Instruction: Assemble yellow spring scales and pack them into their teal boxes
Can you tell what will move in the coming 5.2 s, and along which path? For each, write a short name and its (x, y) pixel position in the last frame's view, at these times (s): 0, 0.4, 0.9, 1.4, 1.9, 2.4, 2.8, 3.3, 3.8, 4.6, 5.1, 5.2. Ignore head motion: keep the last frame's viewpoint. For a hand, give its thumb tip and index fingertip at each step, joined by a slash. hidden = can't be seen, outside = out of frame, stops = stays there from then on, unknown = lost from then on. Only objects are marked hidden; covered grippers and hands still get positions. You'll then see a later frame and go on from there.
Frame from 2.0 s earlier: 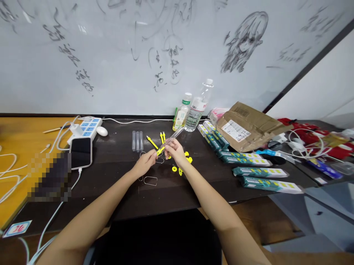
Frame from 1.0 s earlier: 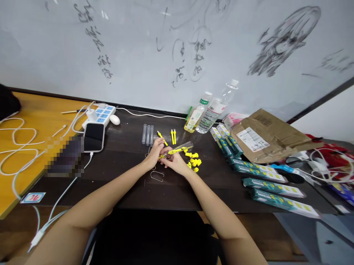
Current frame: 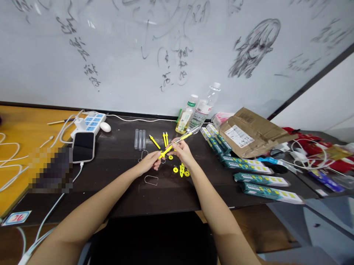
yellow spring scale with clear tube: (179, 140) (175, 141) (176, 142) (175, 141) (175, 141) (177, 140) (178, 140) (179, 140) (176, 146) (175, 145) (176, 148) (176, 148)
left hand: (162, 152)/(164, 160) (164, 153)/(165, 159) (164, 153)/(163, 159) (163, 153)/(162, 159) (162, 156)/(162, 158) (162, 153)/(164, 156) (162, 159)/(162, 156) (162, 153)/(161, 153) (156, 147)/(156, 145) (151, 144)/(149, 141) (158, 151)/(155, 152) (158, 150)/(154, 154)
right hand: (173, 144)/(173, 142) (164, 152)/(164, 150) (166, 152)/(165, 151) (165, 152)/(164, 151) (166, 150)/(166, 150) (170, 147)/(169, 147) (171, 145)/(170, 145) (172, 144)/(171, 143) (169, 146)/(169, 146) (172, 143)/(169, 145) (164, 149)/(163, 147) (165, 148)/(165, 146)

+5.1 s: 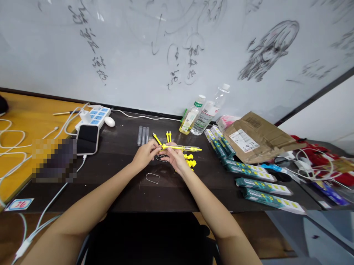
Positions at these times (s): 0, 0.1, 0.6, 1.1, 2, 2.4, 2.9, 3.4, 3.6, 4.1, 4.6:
yellow spring scale with clear tube: (180, 148) (180, 148) (178, 147) (174, 149) (175, 150) (176, 149) (177, 150) (177, 147) (177, 147) (183, 145) (171, 145)
left hand: (161, 149)/(158, 150) (162, 148)/(157, 151) (160, 144)/(163, 142) (164, 151)/(165, 139) (160, 146)/(158, 132) (157, 142)/(160, 136) (162, 150)/(165, 139) (163, 152)/(165, 138) (164, 152)/(164, 136) (164, 154)/(170, 143) (156, 142)/(159, 142)
right hand: (168, 148)/(167, 145) (170, 147)/(169, 145) (170, 145)/(166, 147) (167, 148)/(163, 149) (167, 149)/(164, 144) (170, 147)/(166, 143) (168, 149)/(164, 145) (171, 145)/(166, 145) (171, 145)/(166, 145) (174, 144)/(170, 145) (161, 154)/(162, 154)

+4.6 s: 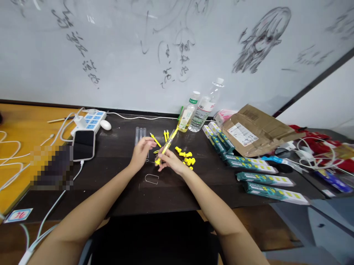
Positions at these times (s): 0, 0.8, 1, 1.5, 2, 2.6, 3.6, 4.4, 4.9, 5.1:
yellow spring scale with clear tube: (168, 145) (174, 149) (173, 148) (164, 139) (167, 142) (168, 146) (167, 148) stops
yellow end cap: hidden hidden hidden hidden hidden hidden hidden (187, 154) (186, 142) (185, 143)
left hand: (152, 143)/(155, 143) (157, 149)/(157, 155) (159, 151)/(158, 155) (154, 146)/(152, 153) (154, 146)/(151, 155) (152, 145)/(152, 155) stops
right hand: (158, 155)/(159, 154) (157, 161)/(158, 158) (159, 161)/(158, 157) (186, 150)/(187, 153) (186, 158)/(187, 158) (187, 142)/(188, 143) (183, 145)/(185, 145) (190, 156)/(188, 153) (189, 139)/(185, 140) (187, 140)/(184, 141)

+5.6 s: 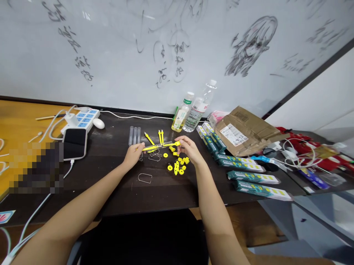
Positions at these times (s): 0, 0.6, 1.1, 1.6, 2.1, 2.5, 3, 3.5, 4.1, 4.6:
yellow end cap: (178, 144) (176, 144) (176, 146) (177, 145) (175, 145) (175, 144) (173, 145) (171, 146) (172, 140) (171, 142)

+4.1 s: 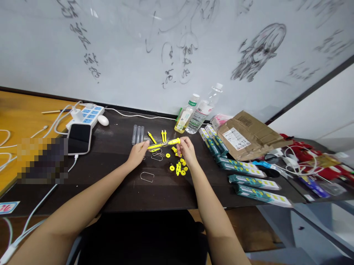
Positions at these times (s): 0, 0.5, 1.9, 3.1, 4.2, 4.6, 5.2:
yellow spring scale with clear tube: (162, 145) (161, 146) (167, 147) (175, 143) (166, 136) (156, 138) (156, 138)
yellow end cap: (176, 141) (175, 143) (182, 142) (194, 139) (179, 141) (170, 144) (171, 145)
left hand: (149, 141)/(149, 152) (148, 141)/(148, 152) (150, 139)/(157, 155) (157, 148)/(153, 150) (141, 132)/(143, 124) (139, 131)/(135, 121) (138, 130)/(134, 123)
right hand: (180, 139)/(181, 142) (178, 141)/(179, 145) (185, 139)/(184, 142) (197, 136)/(198, 140) (181, 138)/(183, 144) (174, 143)/(177, 147) (173, 147)/(177, 147)

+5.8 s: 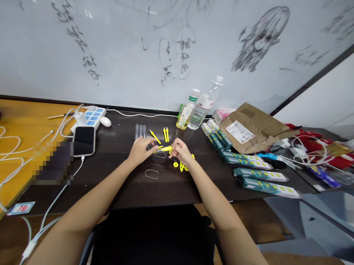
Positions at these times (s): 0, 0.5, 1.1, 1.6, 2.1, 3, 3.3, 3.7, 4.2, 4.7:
yellow spring scale with clear tube: (157, 149) (150, 155) (145, 155) (145, 156) (152, 155) (162, 139) (161, 141) (151, 139) stops
yellow end cap: (168, 149) (165, 152) (159, 151) (160, 152) (164, 154) (179, 140) (176, 143) (165, 140) (162, 141) (165, 144)
yellow round nut: hidden hidden hidden hidden (168, 154) (183, 140) (180, 143) (177, 145) hidden hidden
left hand: (157, 149)/(157, 142) (164, 156)/(167, 149) (162, 155)/(162, 149) (162, 155)/(162, 148) (158, 161)/(162, 147) (146, 138)/(145, 139) (148, 141)/(144, 141) (138, 136)/(134, 137) stops
right hand: (172, 149)/(176, 147) (169, 152)/(171, 149) (171, 154)/(176, 154) (173, 161)/(176, 159) (160, 155)/(162, 153) (175, 139)/(176, 139) (170, 142)/(173, 142) (177, 145)/(179, 146) (175, 163)/(175, 160) (171, 147)/(175, 146)

